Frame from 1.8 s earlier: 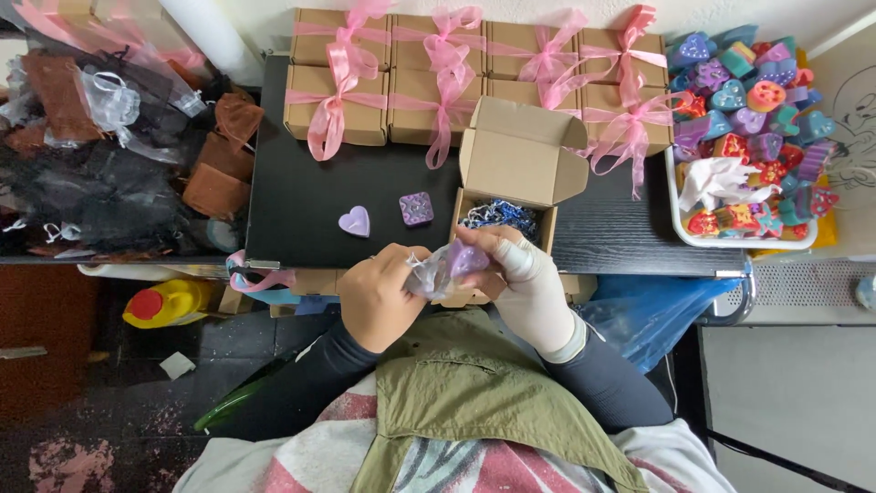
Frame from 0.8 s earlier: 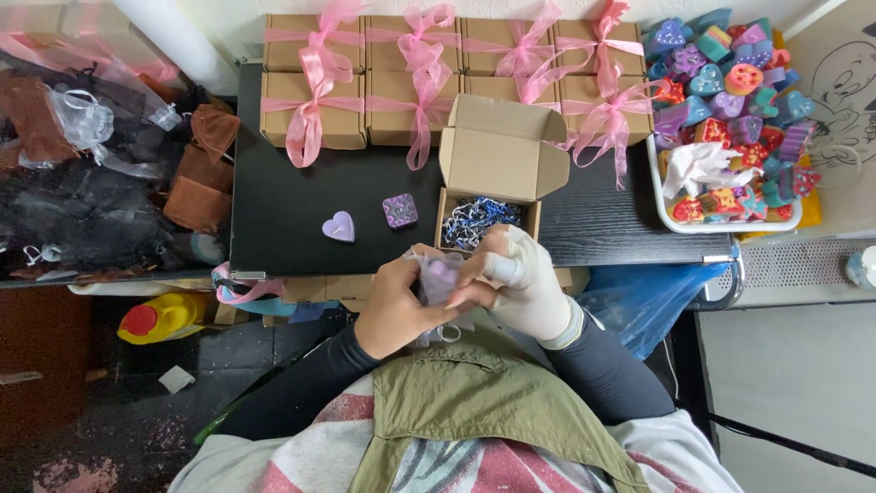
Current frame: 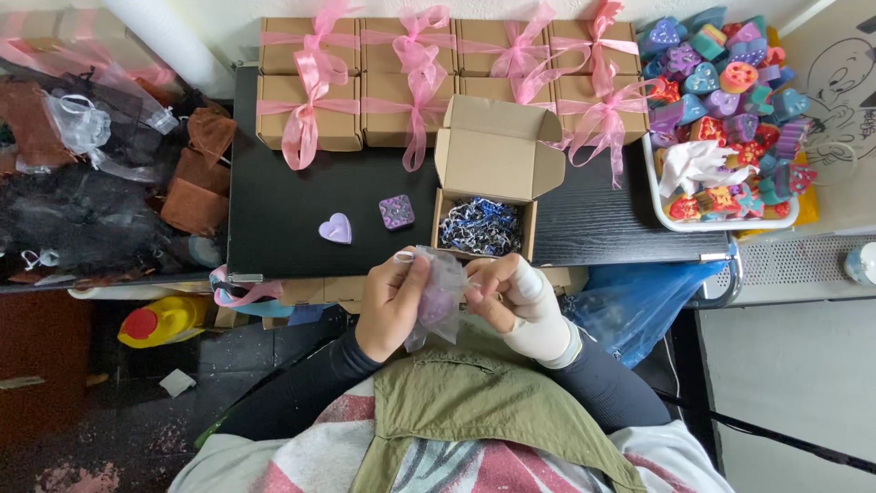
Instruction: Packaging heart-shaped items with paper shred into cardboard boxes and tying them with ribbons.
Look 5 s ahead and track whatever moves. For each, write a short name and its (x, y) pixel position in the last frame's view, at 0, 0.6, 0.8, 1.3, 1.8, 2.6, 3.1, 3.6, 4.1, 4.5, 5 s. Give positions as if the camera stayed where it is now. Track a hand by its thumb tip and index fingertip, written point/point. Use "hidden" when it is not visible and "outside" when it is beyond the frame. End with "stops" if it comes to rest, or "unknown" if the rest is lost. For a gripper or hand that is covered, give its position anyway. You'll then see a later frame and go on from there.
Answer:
lilac heart-shaped piece: (434, 304) (435, 316) (449, 307) (267, 208) (336, 185) stops
sheer white drawstring pouch: (437, 294) (438, 309) (450, 300) (270, 201) (334, 186) stops
lilac heart-shaped piece: (335, 229) (335, 229) (335, 229) (335, 229) (335, 229) (335, 229) (335, 229) (335, 229) (335, 229) (380, 246) (436, 268)
sheer white drawstring pouch: hidden (426, 349) (425, 355) (276, 262) (309, 254) (419, 268) (427, 260) (416, 332) (336, 298) (314, 270) (398, 272)
left hand: (431, 263)/(436, 277) (421, 257)/(443, 277) (433, 295)/(468, 295) (252, 194)/(253, 197) (314, 185)/(279, 179) (408, 252)/(399, 218) (427, 271)/(418, 276) (355, 247)/(439, 284) (352, 327)/(335, 304) (322, 276)/(298, 254) (394, 270)/(383, 252)
right hand: (473, 294)/(486, 284) (529, 339)/(543, 342) (533, 310)/(548, 311) (488, 291)/(474, 265) (477, 289)/(465, 270) (451, 287)/(455, 279) (453, 305)/(473, 263) (457, 324)/(483, 315) (362, 264)/(324, 237) (361, 244)/(333, 220) (443, 296)/(437, 251)

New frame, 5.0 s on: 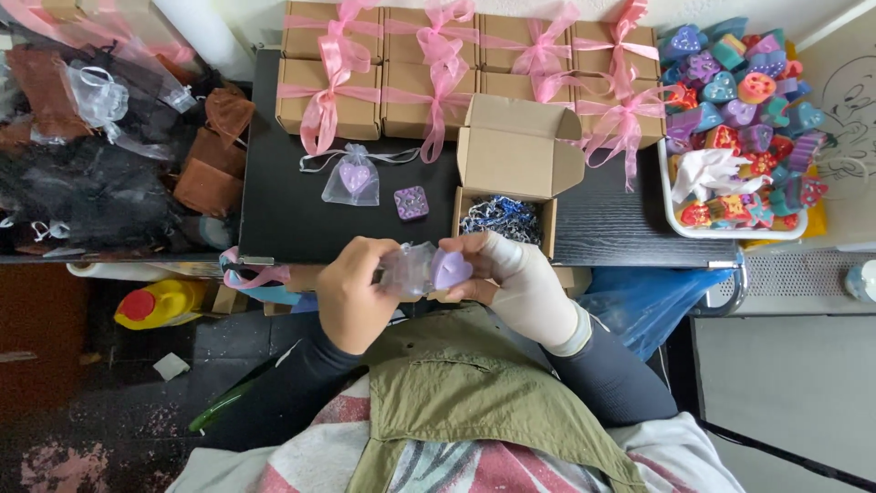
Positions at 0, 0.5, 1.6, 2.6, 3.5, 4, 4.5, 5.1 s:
lilac heart-shaped piece: (450, 268) (464, 281) (460, 325) (390, 250) (359, 217) stops
sheer white drawstring pouch: (409, 270) (452, 280) (466, 314) (394, 240) (355, 213) stops
sheer black drawstring pouch: hidden hidden hidden hidden (439, 281) (470, 270) (477, 311) (444, 330)
left hand: (405, 268)/(396, 250) (456, 286)/(444, 253) (457, 283)/(474, 298) (379, 222)/(388, 233) (431, 291)/(417, 223) (465, 293)/(444, 224) (408, 303)/(460, 260) (433, 302)/(443, 301)
right hand: (454, 297)/(450, 252) (459, 320)/(472, 262) (490, 319)/(497, 307) (520, 281)/(514, 239) (454, 322)/(448, 273) (484, 287)/(483, 270) (488, 303)/(495, 292) (480, 324)/(496, 317)

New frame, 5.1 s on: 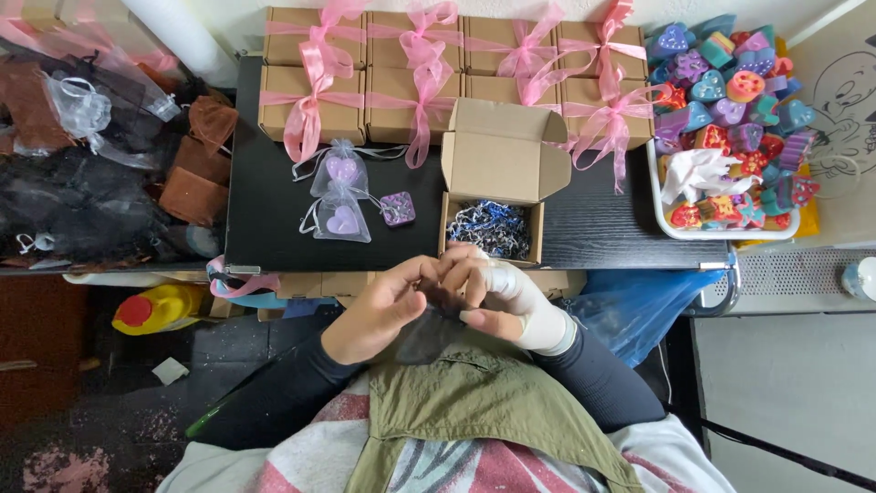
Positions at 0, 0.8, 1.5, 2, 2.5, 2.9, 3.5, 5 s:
purple patterned square piece: (397, 208) (391, 214) (454, 273) (450, 277) (449, 277) (435, 318) (442, 294) (497, 296)
sheer black drawstring pouch: (430, 329) (361, 269) (418, 270) (441, 276) (445, 277) (440, 309) (445, 289) (497, 292)
left hand: (418, 301)/(431, 300) (377, 280)/(334, 216) (414, 269)/(409, 225) (470, 294)/(425, 223) (473, 314)/(434, 214) (432, 267)/(466, 289) (433, 250)/(451, 251) (466, 294)/(477, 254)
right hand: (465, 322)/(481, 315) (409, 214)/(376, 165) (457, 311)/(451, 246) (445, 325)/(456, 257) (449, 306)/(472, 285) (470, 330)/(485, 318) (467, 304)/(480, 275) (533, 280)/(542, 274)

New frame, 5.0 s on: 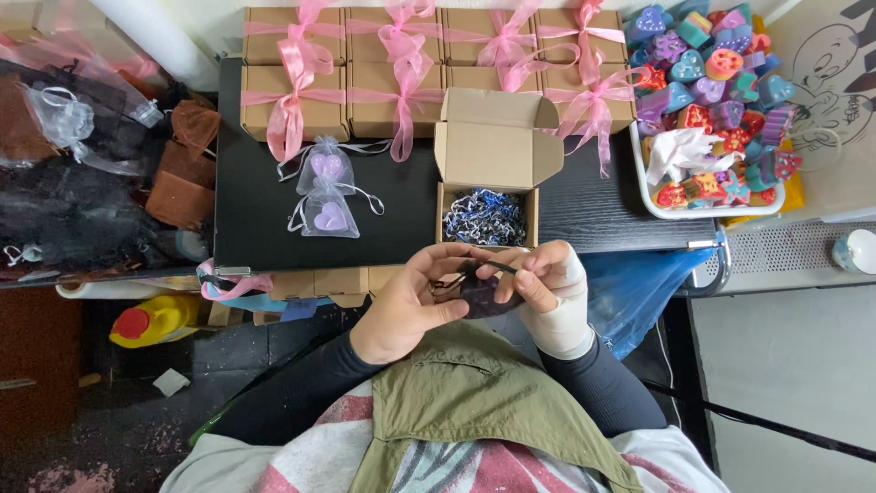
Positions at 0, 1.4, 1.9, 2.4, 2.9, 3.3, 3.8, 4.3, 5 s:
lilac heart-shaped piece: (330, 218) (330, 218) (330, 218) (330, 218) (359, 240) (466, 218) (456, 226) (444, 235) (455, 233)
sheer white drawstring pouch: (328, 214) (328, 214) (328, 214) (328, 214) (364, 232) (474, 214) (464, 224) (451, 231) (461, 232)
purple patterned square piece: (485, 294) (483, 239) (481, 239) (486, 249) stops
sheer black drawstring pouch: (485, 290) (486, 235) (484, 235) (488, 248) stops
left hand: (453, 294)/(464, 253) (456, 258)/(453, 253) (454, 257)/(444, 241) (363, 229)/(298, 200) (381, 244)/(337, 210) (481, 248)/(478, 198) (467, 256)/(462, 210) (443, 234)/(439, 220) (377, 199)/(361, 180)
right hand: (519, 276)/(527, 270) (479, 238)/(497, 224) (483, 225)/(519, 203) (499, 261)/(500, 254) (496, 260)/(516, 232) (494, 266)/(517, 233) (494, 266)/(511, 239) (486, 265)/(498, 240) (491, 279)/(498, 263)

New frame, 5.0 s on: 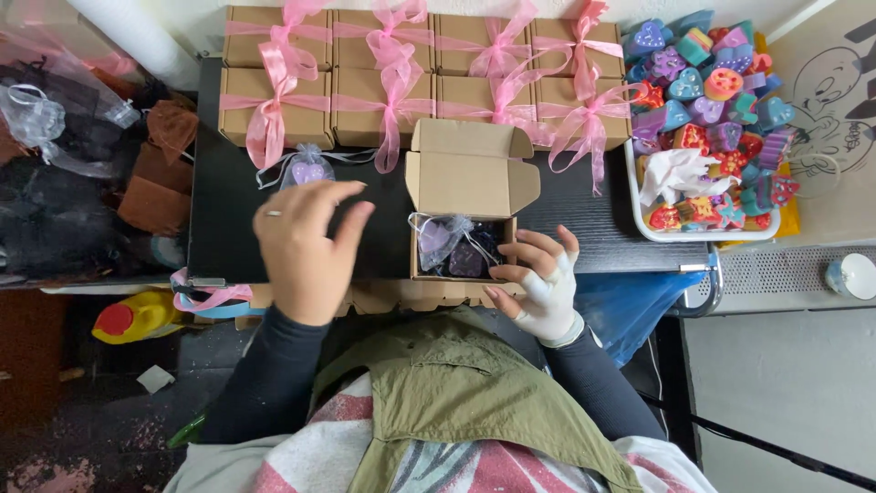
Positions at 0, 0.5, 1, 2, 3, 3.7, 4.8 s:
lilac heart-shaped piece: (308, 171) (324, 192) (363, 236) (518, 241) hidden (504, 233) (504, 233)
sheer white drawstring pouch: (308, 167) (326, 187) (368, 231) (524, 239) (512, 239) stops
left hand: (370, 207)/(353, 188) (347, 198)/(313, 176) (381, 239)/(358, 211) (480, 274)/(466, 268) (505, 258)/(506, 241) (455, 256)/(448, 242) (459, 283)/(457, 262)
right hand: (483, 288)/(490, 272) (511, 288)/(528, 252) (519, 264)/(533, 248) (535, 231)/(538, 218) (515, 230)/(530, 221) (505, 272)/(550, 233) (511, 233)/(543, 183)

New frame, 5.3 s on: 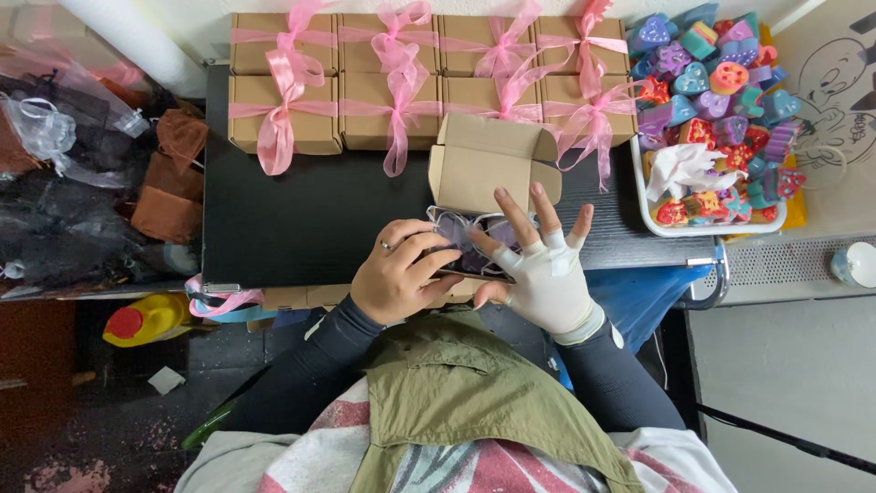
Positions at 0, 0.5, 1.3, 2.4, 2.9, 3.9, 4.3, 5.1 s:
lilac heart-shaped piece: (507, 232) (507, 232) (507, 232) (493, 246) hidden hidden hidden hidden
lilac heart-shaped piece: (450, 234) (450, 234) (450, 234) (437, 248) hidden hidden hidden hidden
sheer white drawstring pouch: (453, 231) (453, 231) (453, 231) (441, 247) hidden hidden hidden hidden
purple patterned square piece: (484, 261) (484, 261) (484, 261) (465, 262) hidden hidden hidden hidden
cardboard box with paper shred: (482, 242) (479, 243) (480, 243) (468, 254) (489, 272) (486, 292) (482, 292) (455, 250)
left hand: (457, 278)/(455, 253) (463, 275)/(434, 210) (465, 292)/(414, 178) (448, 273)/(422, 215) (458, 325)/(446, 239) (452, 317)/(415, 225) (446, 313)/(428, 229) (416, 278)/(434, 267)
right hand: (464, 297)/(474, 231) (469, 289)/(466, 250) (569, 201)/(557, 167) (518, 299)/(527, 207) (523, 328)/(533, 248) (502, 323)/(582, 225) (501, 324)/(567, 217) (487, 285)/(475, 258)

